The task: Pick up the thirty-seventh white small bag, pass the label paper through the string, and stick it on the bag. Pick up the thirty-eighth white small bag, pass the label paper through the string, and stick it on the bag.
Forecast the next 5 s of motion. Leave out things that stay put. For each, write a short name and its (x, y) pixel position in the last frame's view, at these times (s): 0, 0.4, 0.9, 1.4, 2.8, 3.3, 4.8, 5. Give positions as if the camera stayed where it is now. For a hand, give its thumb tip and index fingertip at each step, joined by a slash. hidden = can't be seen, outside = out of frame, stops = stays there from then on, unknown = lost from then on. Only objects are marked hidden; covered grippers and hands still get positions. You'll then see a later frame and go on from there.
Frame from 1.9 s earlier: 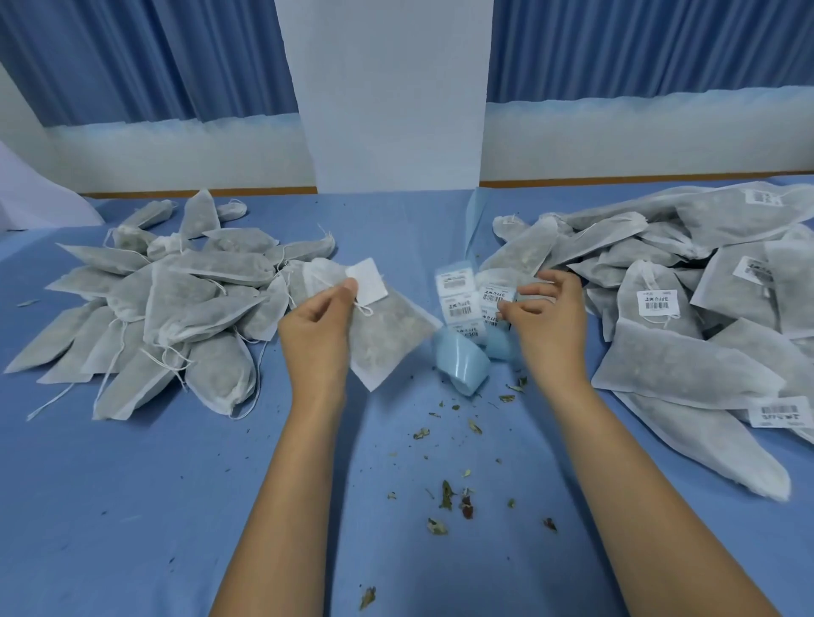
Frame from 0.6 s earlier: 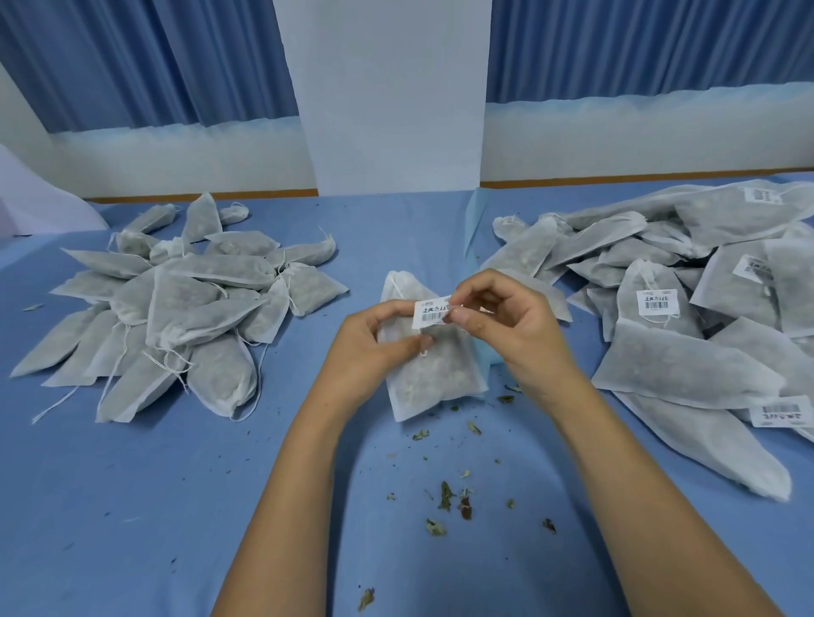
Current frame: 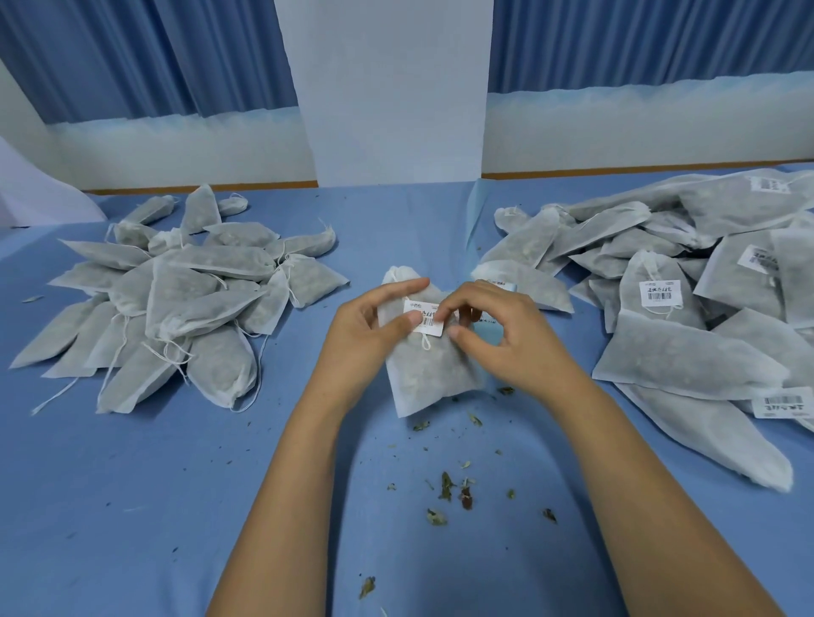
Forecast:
small white drawstring bag: (429, 356) (428, 352) (438, 319) (607, 311) (760, 181) stops
small white drawstring bag: (223, 365) (223, 365) (223, 365) (223, 365) (223, 365) (239, 350) (371, 359) (371, 367)
white barcode label: (424, 317) (431, 319) (450, 288) (608, 282) (796, 163) stops
left hand: (422, 314)/(430, 282) (428, 302)/(438, 276) (439, 271)/(427, 215) (618, 292)/(595, 268) (377, 276)/(377, 264) (309, 340)/(303, 322) (420, 326)/(418, 333) (424, 327)/(426, 341)
right hand: (450, 328)/(440, 323) (434, 314)/(441, 304) (441, 298)/(450, 307) (620, 308)/(610, 320) (430, 289)/(429, 291) (387, 337)/(379, 335) (467, 277)/(467, 280) (466, 279)/(464, 284)

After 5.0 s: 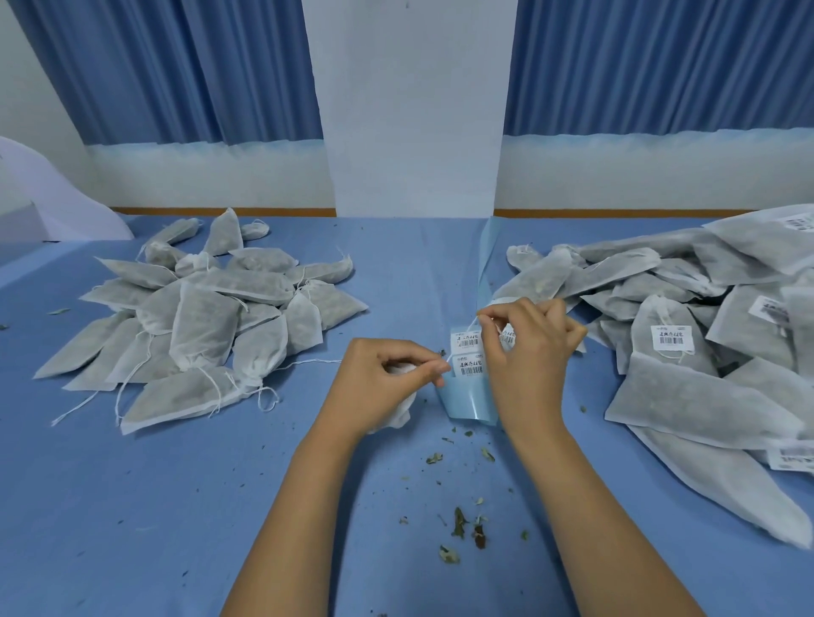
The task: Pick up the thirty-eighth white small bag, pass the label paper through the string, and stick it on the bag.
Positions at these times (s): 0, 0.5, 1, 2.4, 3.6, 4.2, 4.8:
small white drawstring bag: (396, 398) (396, 398) (401, 393) (378, 429) (416, 361) (396, 332) (413, 333)
white barcode label: hidden hidden hidden (467, 340) hidden (454, 337) (437, 358)
roll of barcode labels on blue backing: (487, 355) (487, 355) (487, 355) (487, 355) (487, 355) (491, 338) (502, 334)
left hand: (443, 360)/(445, 374) (427, 350)/(437, 340) (422, 336)/(428, 344) (418, 343)/(428, 334) (373, 315)/(363, 309) (397, 340)/(415, 334) (428, 348)/(434, 343)
right hand: (484, 315)/(482, 320) (442, 337)/(440, 346) (440, 336)/(438, 340) (495, 319)/(483, 320) (432, 356)/(431, 360) (466, 348)/(465, 351) (442, 355)/(437, 353)

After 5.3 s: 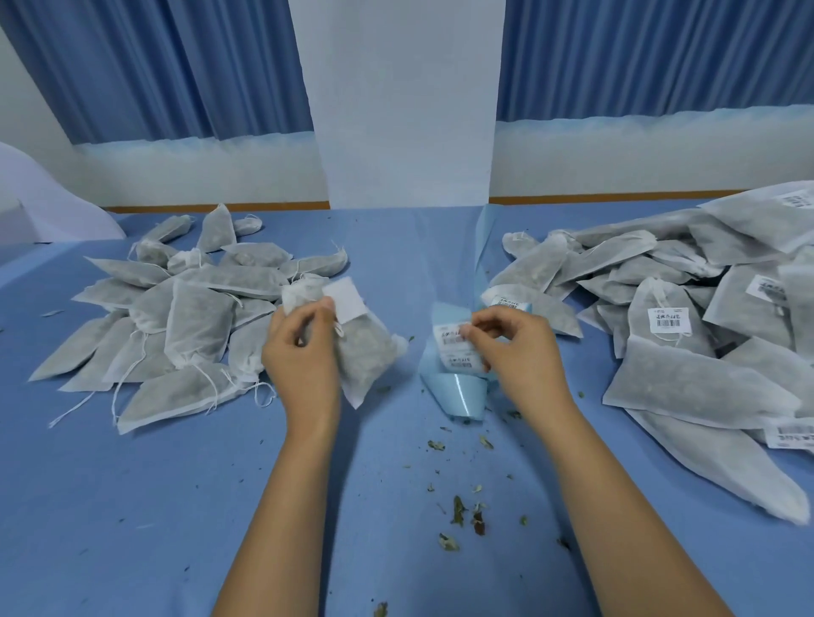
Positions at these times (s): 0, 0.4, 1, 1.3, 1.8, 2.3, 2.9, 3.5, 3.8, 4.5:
small white drawstring bag: (354, 343) (409, 396) (412, 386) (416, 383) (432, 393) (430, 386) (424, 365) (544, 339) (555, 230) (493, 242)
white barcode label: (345, 300) (434, 353) (446, 349) (457, 329) (423, 350) (426, 352) (421, 340) (583, 309) hidden hidden
left hand: (328, 301)/(339, 313) (417, 343)/(427, 354) (431, 341)/(434, 341) (411, 331)/(435, 337) (443, 370)/(446, 320) (430, 346)/(432, 307) (417, 323)/(421, 281) (585, 304)/(578, 326) (592, 241)/(604, 260) (478, 291)/(503, 287)
right hand: (463, 329)/(466, 326) (443, 325)/(444, 323) (441, 341)/(443, 341) (467, 327)/(473, 328) (428, 353)/(428, 340) (446, 353)/(437, 339) (417, 343)/(425, 325) (578, 341)/(569, 315) (627, 245)/(620, 246) (476, 318)/(458, 306)

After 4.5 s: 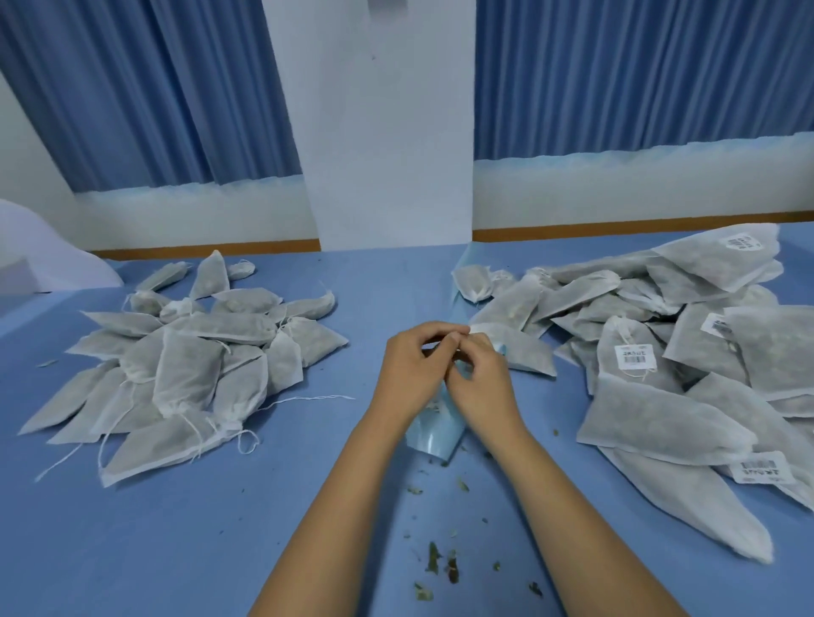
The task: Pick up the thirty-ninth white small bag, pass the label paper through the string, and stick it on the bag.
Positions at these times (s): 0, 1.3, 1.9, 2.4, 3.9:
small white drawstring bag: (284, 361) (388, 390) (379, 412) (372, 401) (391, 444)
left hand: (447, 337)/(470, 332) (363, 395)/(379, 388) (405, 380)/(399, 389) (385, 358)/(391, 341) (414, 372)/(416, 388)
right hand: (448, 361)/(429, 352) (414, 397)/(412, 389) (441, 362)/(430, 365) (408, 385)/(403, 389) (416, 375)/(418, 379)

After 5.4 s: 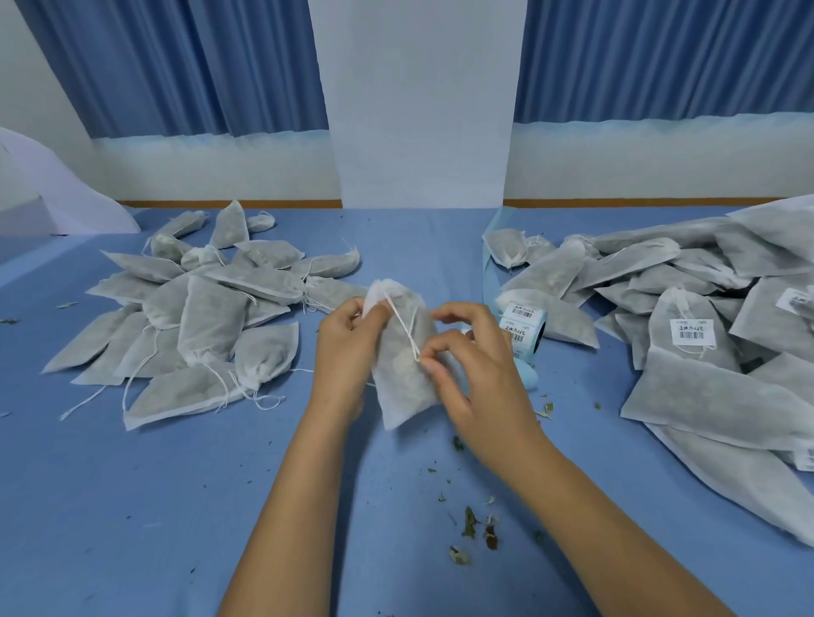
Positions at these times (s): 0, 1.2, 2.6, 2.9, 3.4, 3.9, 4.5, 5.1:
small white drawstring bag: (403, 354) (443, 306) (444, 371) (443, 361) (463, 373) (459, 371) (456, 372) (461, 348)
white barcode label: hidden (466, 341) (457, 350) (475, 358) (479, 333) (464, 345) (460, 357) (472, 340)
left hand: (390, 302)/(388, 322) (451, 329)/(467, 316) (449, 334)/(461, 345) (453, 332)/(466, 337) (478, 375)/(485, 336) (471, 382)/(477, 323) (469, 384)/(477, 326) (473, 329)/(445, 262)
right hand: (425, 355)/(424, 360) (465, 339)/(469, 356) (489, 311)/(491, 315) (475, 334)/(474, 338) (485, 318)/(489, 316) (474, 351)/(472, 346) (469, 351)/(474, 347) (471, 321)/(479, 317)

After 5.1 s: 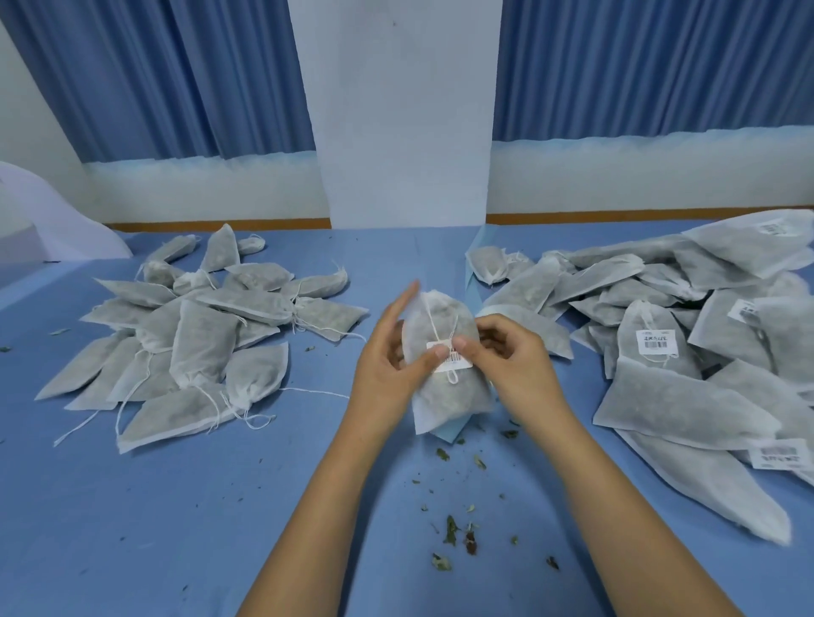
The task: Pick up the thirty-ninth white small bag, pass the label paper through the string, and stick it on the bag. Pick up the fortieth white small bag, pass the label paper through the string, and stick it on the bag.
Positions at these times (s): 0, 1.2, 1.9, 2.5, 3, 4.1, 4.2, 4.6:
small white drawstring bag: (445, 363) (542, 254) stops
small white drawstring bag: (256, 373) (256, 373) (268, 360) (349, 335) (358, 381) (383, 399) (385, 397) (387, 408)
left hand: (450, 345)/(422, 284) (547, 323)/(561, 326) (292, 379)/(293, 359) (357, 335)/(343, 334) (377, 375)/(397, 364) (385, 350)/(399, 356) (382, 341)/(391, 336) (413, 371)/(420, 364)
right hand: (449, 338)/(456, 334) (528, 341)/(507, 333) (377, 404)/(371, 401) (404, 368)/(392, 373) (446, 345)/(422, 357) (445, 351)/(433, 349) (420, 364)/(410, 363) (432, 348)/(424, 351)

